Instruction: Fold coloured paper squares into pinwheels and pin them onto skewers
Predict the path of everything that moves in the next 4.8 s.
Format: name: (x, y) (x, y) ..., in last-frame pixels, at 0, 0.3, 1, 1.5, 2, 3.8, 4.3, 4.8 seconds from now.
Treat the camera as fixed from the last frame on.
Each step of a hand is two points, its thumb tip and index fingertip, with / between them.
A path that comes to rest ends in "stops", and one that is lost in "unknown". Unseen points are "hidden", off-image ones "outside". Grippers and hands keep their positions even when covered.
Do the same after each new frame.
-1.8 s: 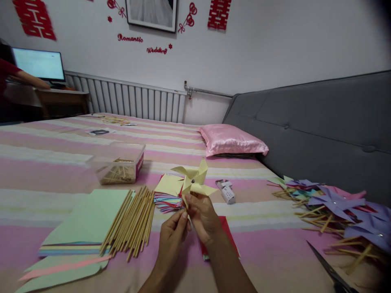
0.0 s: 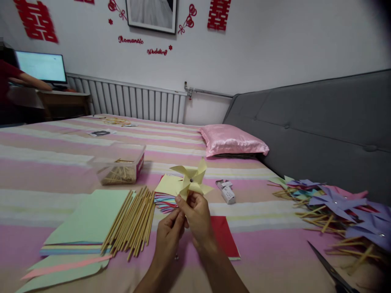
yellow paper pinwheel on a skewer: (191, 181) (187, 179) (185, 179) (184, 178) (183, 178) hidden (384, 218) (384, 218)
left hand: (185, 213)/(186, 225) (184, 210)/(184, 223) (182, 210)/(185, 219) (182, 207)/(185, 211) (182, 207)/(185, 209) outside unknown
right hand: (176, 195)/(180, 194) (177, 196)/(185, 193) (182, 194)/(187, 189) (191, 190)/(198, 188) (200, 184)/(204, 184) unknown

